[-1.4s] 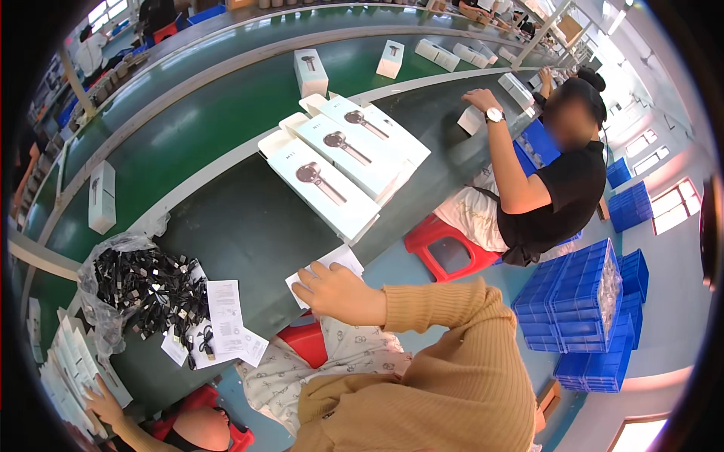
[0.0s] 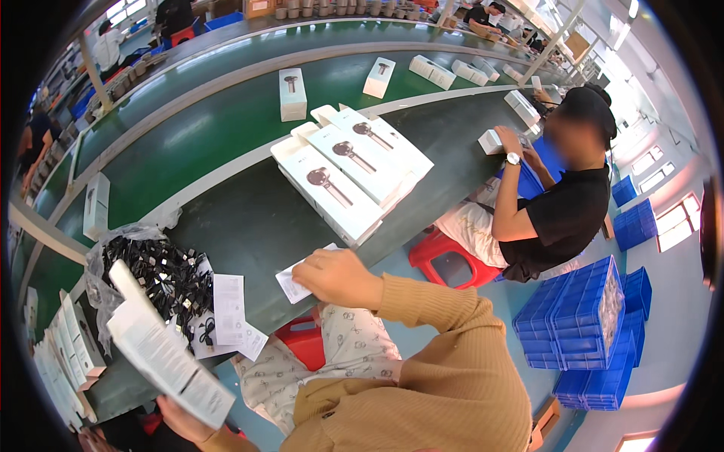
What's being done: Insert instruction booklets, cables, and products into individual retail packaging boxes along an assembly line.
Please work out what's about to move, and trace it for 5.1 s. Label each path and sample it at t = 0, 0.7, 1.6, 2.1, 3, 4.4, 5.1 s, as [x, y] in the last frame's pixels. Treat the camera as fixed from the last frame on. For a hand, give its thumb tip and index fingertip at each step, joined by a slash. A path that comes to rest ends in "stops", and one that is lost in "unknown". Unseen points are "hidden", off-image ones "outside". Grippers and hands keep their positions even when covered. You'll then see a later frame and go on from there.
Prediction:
white retail box: [170, 356] [281, 331] [271, 341] [260, 339] [257, 349] [380, 155] [376, 161]
white instruction leaflet: [300, 279] [236, 291] [223, 297] [257, 318] hidden hidden hidden
white instruction leaflet: [228, 307] [228, 307] [228, 307] [228, 307] [228, 307] [228, 307] [225, 293]
left hand: [166, 393]/[165, 366] [311, 385]/[271, 337] [302, 383]/[263, 340] [293, 384]/[255, 344] [301, 391]/[248, 352] [399, 170]/[354, 161] [104, 359]/[75, 360]
right hand: [301, 279]/[301, 274] [272, 260]/[295, 245] [242, 270]/[254, 257] [232, 311]/[216, 280] [276, 389]/[244, 359] [466, 166]/[473, 153] [250, 320]/[229, 294]

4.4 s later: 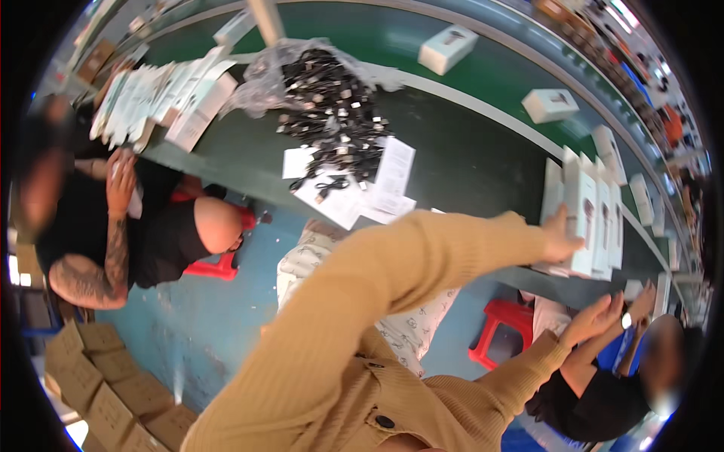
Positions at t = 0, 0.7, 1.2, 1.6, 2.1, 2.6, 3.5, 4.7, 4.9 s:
white retail box: [204, 111] [190, 104] [191, 116] [360, 286] [415, 288] [414, 276] [399, 270] [363, 279] [387, 271]
white instruction leaflet: [394, 172] [387, 175] [377, 186] hidden hidden hidden [434, 227] hidden hidden
left hand: [577, 244]/[554, 202] [211, 109]/[183, 85] [192, 133]/[179, 115] [305, 329]/[359, 244] [365, 328]/[401, 265] [365, 324]/[395, 266] [350, 314]/[378, 254] [330, 305]/[351, 242] [347, 309]/[372, 245]
right hand: [608, 296]/[620, 293] [374, 214]/[385, 179] [381, 230]/[386, 223] [424, 262]/[422, 254] [436, 289]/[437, 259] [444, 282]/[444, 254] [483, 238]/[475, 219] [412, 277]/[378, 245] [408, 315]/[402, 274]

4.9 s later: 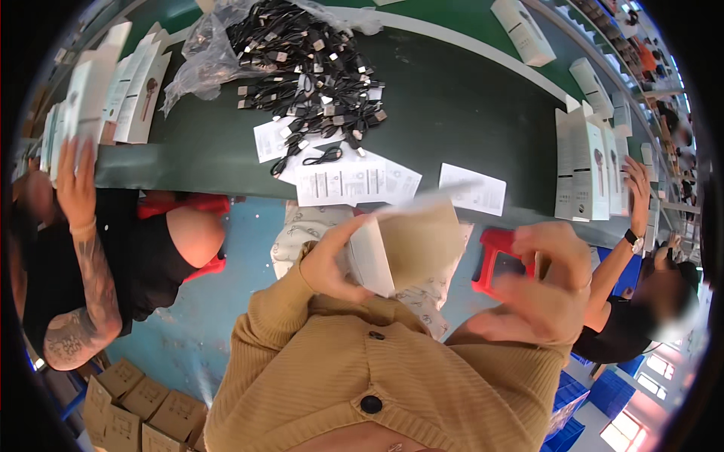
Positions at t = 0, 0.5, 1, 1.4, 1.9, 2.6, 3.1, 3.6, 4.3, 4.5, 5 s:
white retail box: [405, 246] [554, 151] [547, 160] stops
white retail box: hidden [111, 77] [111, 77] [103, 85] [146, 194] [363, 283] [331, 300] [340, 279] [389, 295] [451, 301] [554, 161]
white instruction leaflet: [339, 183] [339, 183] [330, 188] [352, 196] [509, 137] [448, 375] [329, 313] [344, 292] hidden hidden hidden
coiled black USB cable: hidden hidden hidden hidden hidden hidden [381, 117] [366, 151] hidden hidden hidden
left hand: [373, 297]/[383, 221] [365, 224]/[356, 151] [141, 89]/[112, 71] [119, 96]/[90, 87] [207, 202]/[166, 157] [356, 261]/[331, 228] [333, 266]/[290, 247] [336, 243]/[294, 223] [376, 245]/[341, 223] [421, 252]/[411, 215] [480, 207]/[461, 130]
right hand: [458, 306]/[458, 277] [544, 194]/[571, 167] [347, 219]/[340, 180] [370, 207]/[367, 193] [497, 155]/[497, 150] [432, 305]/[419, 295] [386, 122]/[389, 109] [393, 152]/[402, 129] [465, 401]/[452, 327] [466, 377]/[515, 302] [544, 228]/[577, 193]

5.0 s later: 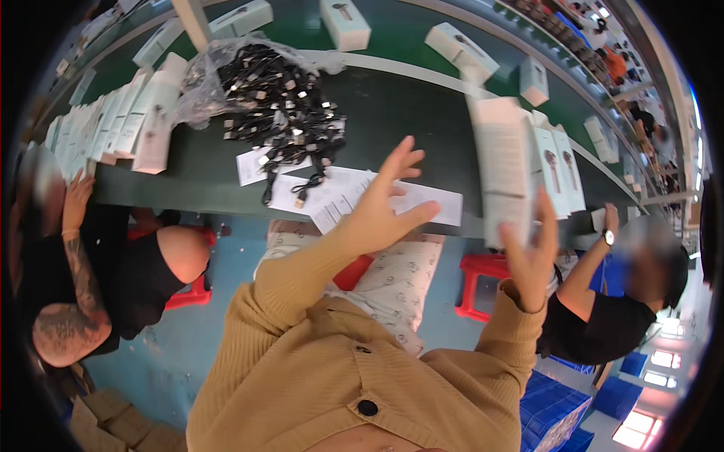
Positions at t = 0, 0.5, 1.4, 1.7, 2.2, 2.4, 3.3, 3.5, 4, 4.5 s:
white retail box: [503, 164] [522, 162] stops
white retail box: [158, 113] [162, 115] [100, 257] [135, 237] [153, 225] [160, 223] [314, 202] [310, 205] [336, 218] [304, 246]
white instruction leaflet: hidden hidden hidden hidden [371, 177] [364, 179] hidden hidden hidden [365, 264]
left hand: [432, 209]/[414, 147] [180, 131]/[153, 116] [109, 301]/[105, 270] [147, 299]/[144, 262] [181, 273]/[179, 233] [190, 277]/[189, 228] [270, 270]/[319, 227] [269, 273]/[318, 233] [301, 285]/[324, 219] [300, 270]/[314, 225]
right hand: [506, 230]/[534, 192] [336, 259]/[330, 244] [210, 263]/[198, 250] [358, 190]/[359, 163] [373, 183]/[371, 164] [378, 176]/[374, 160] [364, 212]/[359, 192] [361, 236]/[351, 201] [385, 214]/[381, 198] [374, 259]/[358, 256]

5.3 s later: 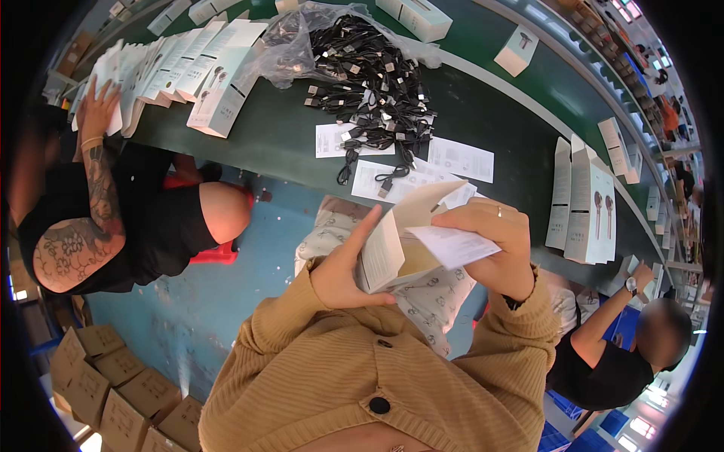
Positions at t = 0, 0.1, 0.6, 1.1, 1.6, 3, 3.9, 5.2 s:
white retail box: [402, 243] [399, 244] [378, 233] [387, 242] [490, 189] [574, 209] stops
white retail box: [226, 81] [226, 81] [226, 81] [226, 81] [226, 81] [226, 81] [268, 182] [416, 251]
white instruction leaflet: [452, 245] [447, 241] [382, 234] hidden hidden hidden hidden hidden
white instruction leaflet: [494, 215] [494, 215] [494, 215] [494, 215] [494, 215] [494, 215] [495, 198] [532, 203]
coiled black USB cable: hidden hidden [412, 140] [410, 220] hidden hidden hidden hidden
left hand: [393, 303]/[374, 204] [391, 304]/[375, 207] [367, 291]/[357, 211] [380, 291]/[369, 206] [458, 295]/[445, 174] [249, 106]/[218, 77] [259, 216]/[253, 196] [364, 279]/[392, 248]
right hand: [453, 242]/[437, 218] [445, 246]/[428, 219] [408, 141]/[413, 127] [435, 240]/[431, 198] [472, 280]/[522, 222] [552, 196]/[555, 182] [500, 212]/[503, 209] [559, 198]/[549, 183]

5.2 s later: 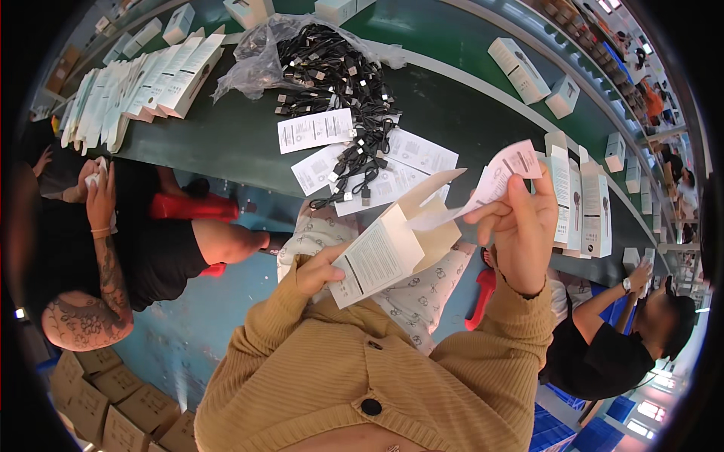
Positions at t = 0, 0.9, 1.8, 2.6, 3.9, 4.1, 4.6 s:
white retail box: [390, 246] [376, 254] [369, 240] [345, 239] [591, 195] stops
white instruction leaflet: [492, 183] [444, 213] [406, 214] hidden hidden hidden hidden
left hand: [340, 275]/[369, 246] [337, 300]/[378, 230] [361, 295]/[355, 235] [343, 296]/[329, 233] [335, 245]/[318, 187] [294, 202]/[273, 158] [192, 89]/[166, 73]
right hand: [519, 174]/[509, 162] [446, 192]/[457, 180] [424, 207]/[428, 193] [385, 121]/[384, 110] [602, 200]/[607, 190] [594, 203]/[606, 191] [436, 153]/[457, 137]

